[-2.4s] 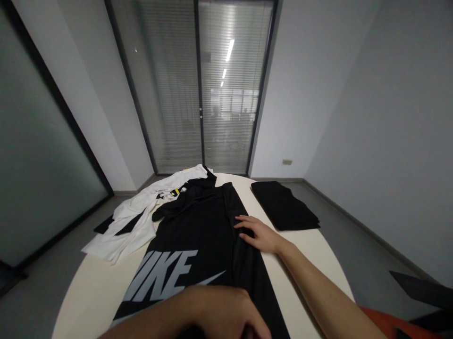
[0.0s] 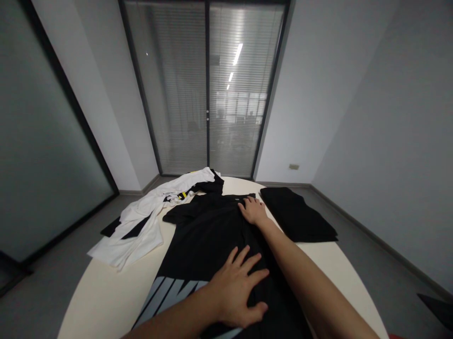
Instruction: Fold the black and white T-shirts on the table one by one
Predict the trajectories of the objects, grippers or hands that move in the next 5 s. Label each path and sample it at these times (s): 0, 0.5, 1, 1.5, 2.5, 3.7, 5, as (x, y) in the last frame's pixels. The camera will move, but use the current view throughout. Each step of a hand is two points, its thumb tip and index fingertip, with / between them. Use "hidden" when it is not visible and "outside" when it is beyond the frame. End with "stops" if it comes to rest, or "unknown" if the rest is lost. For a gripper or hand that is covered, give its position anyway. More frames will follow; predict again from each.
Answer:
left hand: (268, 315)/(271, 273) (238, 252)/(235, 231) (247, 249)/(240, 230) (192, 215)/(191, 208) (169, 202)/(165, 194) (194, 229)/(197, 221) (189, 224)/(187, 225)
right hand: (239, 204)/(244, 201) (239, 209)/(244, 203) (242, 207)/(247, 202) (243, 207)/(247, 202) (203, 250)/(199, 227) (223, 214)/(219, 211) (205, 209)/(204, 203)

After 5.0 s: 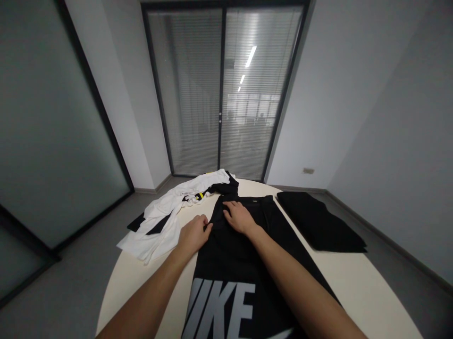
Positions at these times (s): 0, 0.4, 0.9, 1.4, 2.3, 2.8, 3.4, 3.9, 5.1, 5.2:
black Nike T-shirt: (242, 266) (242, 265) (245, 266) (251, 267) (261, 267) (264, 271) (275, 274) (278, 276) (269, 273) (268, 272)
left hand: (210, 225)/(207, 226) (207, 224)/(204, 227) (220, 226)/(217, 223) (234, 239)/(236, 233) (241, 275)/(241, 269) (227, 293)/(245, 301) (280, 304)/(283, 299) outside (272, 297)/(272, 274) (267, 289)/(268, 275)
right hand: (224, 211)/(223, 205) (213, 215)/(214, 208) (222, 210)/(221, 213) (229, 219)/(227, 211) (239, 220)/(240, 204) (240, 222)/(233, 214) (244, 218)/(238, 209) (258, 217)/(254, 211) (253, 214)/(254, 218) (250, 214)/(252, 218)

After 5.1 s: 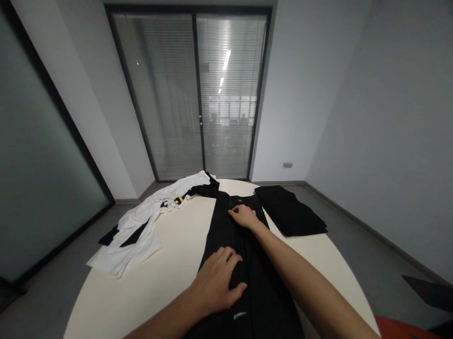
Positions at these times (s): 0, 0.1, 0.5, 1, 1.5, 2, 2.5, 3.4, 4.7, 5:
black Nike T-shirt: (242, 264) (242, 263) (242, 262) (242, 262) (243, 262) (243, 262) (243, 263) (242, 263) (234, 260) (230, 258)
left hand: (242, 285)/(242, 264) (238, 279)/(238, 266) (232, 273)/(237, 266) (230, 281)/(245, 278) (234, 294)/(247, 262) (235, 293)/(252, 270) (236, 296)/(257, 287) (236, 298)/(257, 290) (215, 267)/(231, 266) (217, 263)/(223, 267)
right hand: (229, 211)/(231, 215) (227, 211)/(229, 215) (222, 199)/(222, 201) (224, 199)/(226, 194) (239, 208)/(243, 204) (247, 205)/(249, 206) (243, 207)/(244, 202) (246, 198)/(251, 194) (241, 216)/(241, 209) (237, 216)/(240, 207)

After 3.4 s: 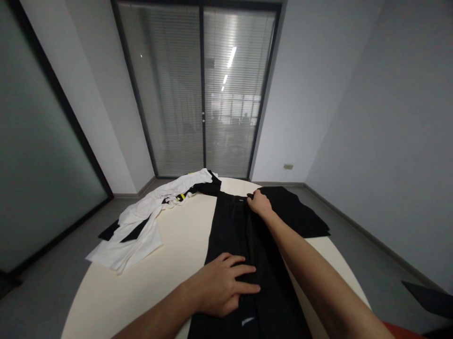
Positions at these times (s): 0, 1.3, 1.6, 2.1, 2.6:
black Nike T-shirt: (245, 264) (236, 260) stops
left hand: (240, 300)/(262, 292) (219, 267)/(235, 267) (221, 263)/(227, 267) (231, 266)/(236, 270) (232, 275)/(245, 252)
right hand: (249, 198)/(255, 194) (244, 216)/(244, 209) (240, 215)/(243, 207) (242, 212)/(242, 207) (240, 212)/(239, 209)

